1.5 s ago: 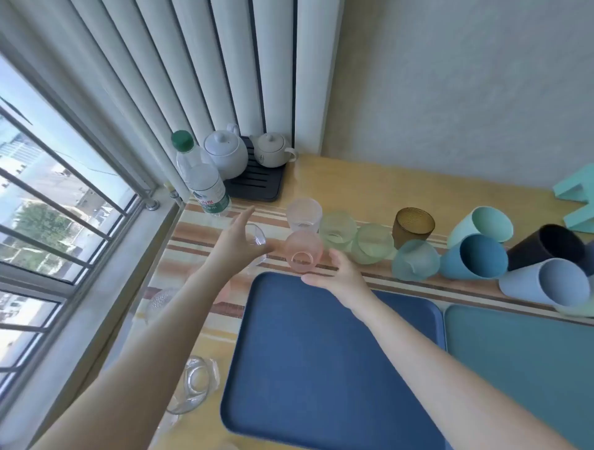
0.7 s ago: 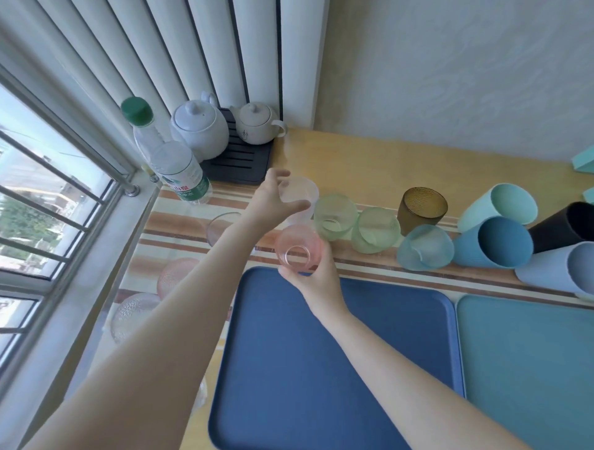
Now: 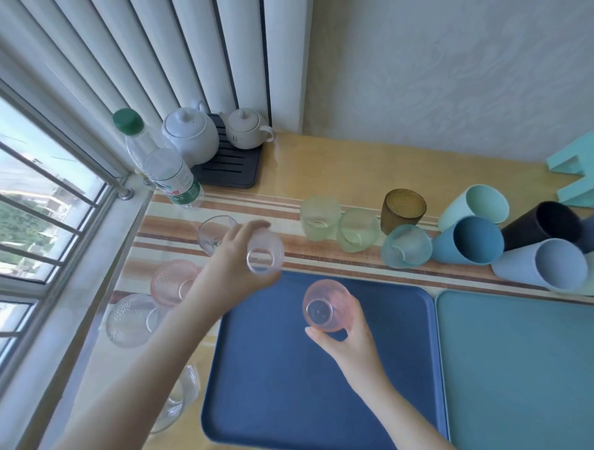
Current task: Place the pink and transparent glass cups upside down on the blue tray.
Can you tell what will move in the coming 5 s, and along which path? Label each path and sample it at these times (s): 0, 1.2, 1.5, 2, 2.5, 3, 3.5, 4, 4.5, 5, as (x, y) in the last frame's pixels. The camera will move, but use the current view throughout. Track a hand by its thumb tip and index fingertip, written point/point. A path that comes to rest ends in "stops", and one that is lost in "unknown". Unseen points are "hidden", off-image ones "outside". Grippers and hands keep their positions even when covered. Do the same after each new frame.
pink textured cup: (328, 305) (303, 297) stops
clear textured cup: (265, 253) (251, 294) (250, 293) (255, 293) stops
green textured cup: (321, 218) (321, 218) (321, 218) (321, 218) (321, 218) (319, 213) (377, 302) (370, 304) (372, 301) (374, 301)
green textured cup: (358, 230) (358, 230) (358, 230) (358, 230) (358, 230) (355, 223) (420, 319) (411, 313) (412, 308) (413, 306)
left hand: (280, 271)/(272, 224) (263, 313)/(248, 262) (263, 313)/(249, 260) (268, 319)/(241, 254) (315, 248)/(302, 188) (327, 236)/(311, 192) (373, 318)/(372, 269) (372, 325)/(361, 261) (374, 317)/(369, 266) (376, 318)/(371, 265)
right hand: (307, 332)/(327, 293) (287, 321)/(308, 280) (285, 318)/(306, 278) (287, 322)/(308, 275) (341, 264)/(379, 215) (348, 243)/(362, 197) (407, 339)/(426, 283) (396, 334)/(429, 277) (398, 327)/(426, 283) (401, 330)/(427, 280)

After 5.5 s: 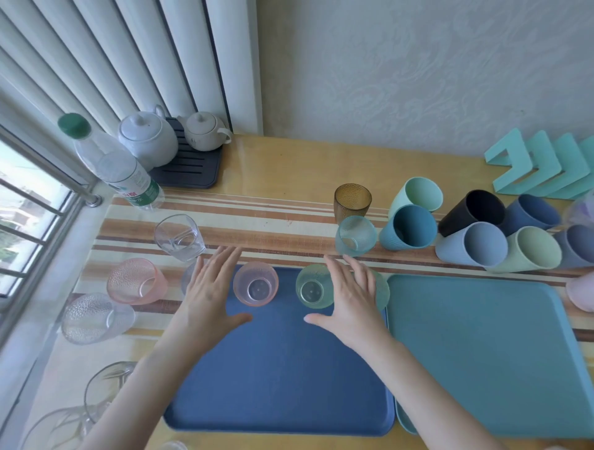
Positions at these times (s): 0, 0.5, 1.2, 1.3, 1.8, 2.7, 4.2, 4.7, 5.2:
clear textured cup: (190, 278) (190, 278) (190, 278) (190, 278) (190, 278) (190, 278) (190, 278) (190, 278) (202, 282)
translucent blue textured cup: (355, 236) (355, 236) (355, 236) (355, 236) (349, 235) (280, 346) (256, 345) stops
pink textured cup: (136, 282) (136, 282) (136, 282) (136, 282) (136, 282) (182, 350) (195, 344) (195, 344) (192, 328)
left hand: (251, 318)/(240, 247) (266, 311)/(263, 250) (212, 314)/(205, 252) (217, 315)/(203, 251) (144, 302)/(125, 244) (195, 377)/(177, 318) (213, 371)/(179, 318) (213, 368)/(184, 318) (209, 348)/(187, 306)
right hand: (302, 312)/(324, 252) (296, 309)/(315, 254) (252, 302)/(255, 251) (241, 310)/(252, 247) (334, 245)/(374, 214) (262, 378)/(281, 307) (263, 389)/(290, 326) (202, 313)/(205, 245) (194, 302)/(198, 254)

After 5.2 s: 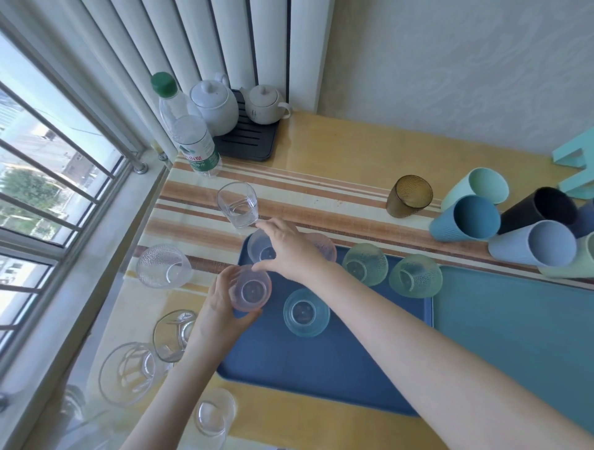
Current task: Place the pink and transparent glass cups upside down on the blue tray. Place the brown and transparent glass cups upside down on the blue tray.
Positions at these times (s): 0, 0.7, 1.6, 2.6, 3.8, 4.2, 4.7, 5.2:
pink textured cup: (322, 247) (322, 247) (322, 247) (322, 247) (322, 247) (309, 253) (314, 253) (314, 253)
clear textured cup: (263, 247) (304, 216) (367, 339) (307, 310) stops
translucent blue textured cup: (306, 313) (306, 313) (306, 313) (249, 302) stops
pink textured cup: (249, 289) (257, 263) (262, 247) stops
left hand: (261, 310)/(243, 268) (265, 285)/(250, 243) (325, 365)/(298, 304) (267, 325)/(236, 282) (268, 267)/(238, 224) (281, 260)/(259, 218) (248, 215)/(233, 184) (156, 247)/(146, 222)
right hand: (252, 265)/(257, 221) (301, 241)/(305, 178) (356, 358)/(369, 302) (286, 332)/(324, 279) (302, 271)/(327, 222) (303, 271)/(311, 231) (339, 236)/(355, 199) (394, 218)/(413, 168)

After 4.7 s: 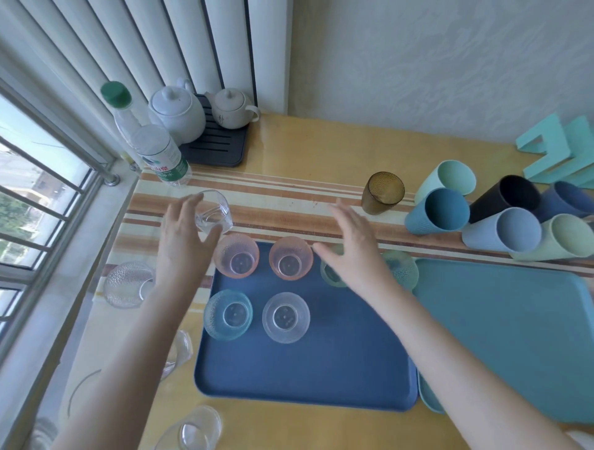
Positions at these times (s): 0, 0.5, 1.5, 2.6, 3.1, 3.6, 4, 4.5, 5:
green textured cup: (402, 269) (402, 269) (402, 269) (402, 269) (402, 269) (402, 269) (402, 269) (402, 269) (387, 268)
clear textured cup: (129, 285) (129, 285) (174, 281) (355, 319) (352, 316) (347, 320) (343, 319) stops
brown glass cup: (382, 192) (373, 193) (427, 297) (406, 325) (406, 326) (403, 326) stops
left hand: (218, 224)/(201, 194) (122, 266)/(110, 240) (219, 303)/(163, 244) (362, 339)/(340, 288) (377, 336)/(331, 303) (369, 339)/(328, 307) (366, 341)/(325, 307) (359, 343)/(322, 308) (357, 348)/(325, 313)
right hand: (313, 239)/(327, 200) (369, 216)/(384, 165) (410, 324)/(430, 264) (384, 348)/(418, 297) (387, 347)/(416, 308) (384, 347)/(415, 309) (383, 352)/(419, 305) (403, 339)/(439, 289) (379, 284)/(386, 243)

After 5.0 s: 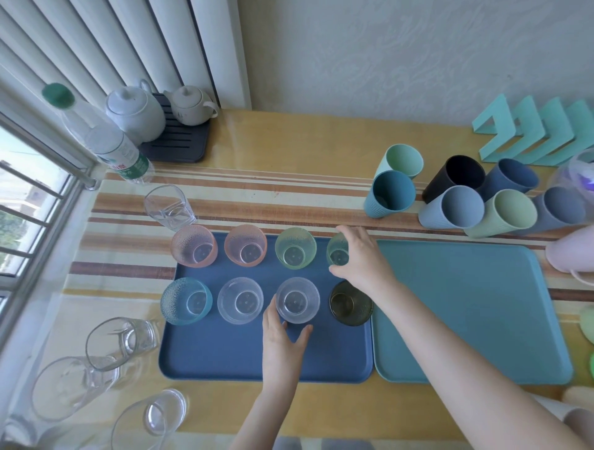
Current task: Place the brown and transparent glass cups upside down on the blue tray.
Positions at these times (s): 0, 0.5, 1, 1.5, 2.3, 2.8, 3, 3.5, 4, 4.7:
large clear faceted glass: (71, 386) (71, 386) (71, 386) (71, 386) (71, 386) (71, 386) (67, 387) (61, 444) (174, 364) (175, 357)
tall clear round glass: (149, 420) (149, 420) (149, 420) (149, 420) (149, 420) (149, 420) (147, 429) (171, 440) (251, 358) (245, 355)
left hand: (312, 327)/(283, 296) (312, 325)/(281, 294) (317, 317)/(285, 290) (316, 315)/(286, 290) (291, 401)/(267, 357) (81, 442)/(4, 409) (103, 409)/(46, 373) outside/(84, 423) (200, 387)/(167, 344) (210, 378)/(167, 343)
right hand: (332, 265)/(338, 226) (372, 303)/(374, 254) (333, 324)/(357, 284) (332, 322)/(359, 284) (327, 360)/(360, 303) outside/(152, 389) outside/(141, 382) outside/(151, 408) (230, 390)/(249, 337) (225, 384)/(249, 336)

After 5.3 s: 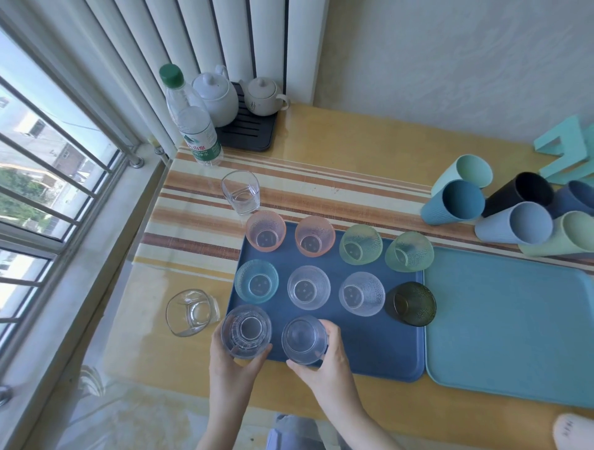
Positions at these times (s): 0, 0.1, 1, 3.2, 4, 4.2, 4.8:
dark-rimmed square glass: (191, 313) (191, 313) (191, 313) (374, 392) (359, 353) (357, 353) (359, 349)
clear square glass: (241, 192) (241, 192) (241, 192) (437, 381) (410, 357) (413, 357) (415, 360)
left hand: (272, 349)/(236, 316) (271, 350)/(235, 316) (248, 381)/(222, 344) (393, 425)/(370, 367) (382, 377)/(346, 326) (378, 377)/(345, 332) (375, 371)/(348, 326)
right hand: (285, 363)/(311, 326) (286, 365)/(311, 327) (288, 297)/(310, 257) (400, 386)/(448, 372) (383, 375)/(429, 346) (395, 388)/(439, 339) (396, 385)/(423, 340)

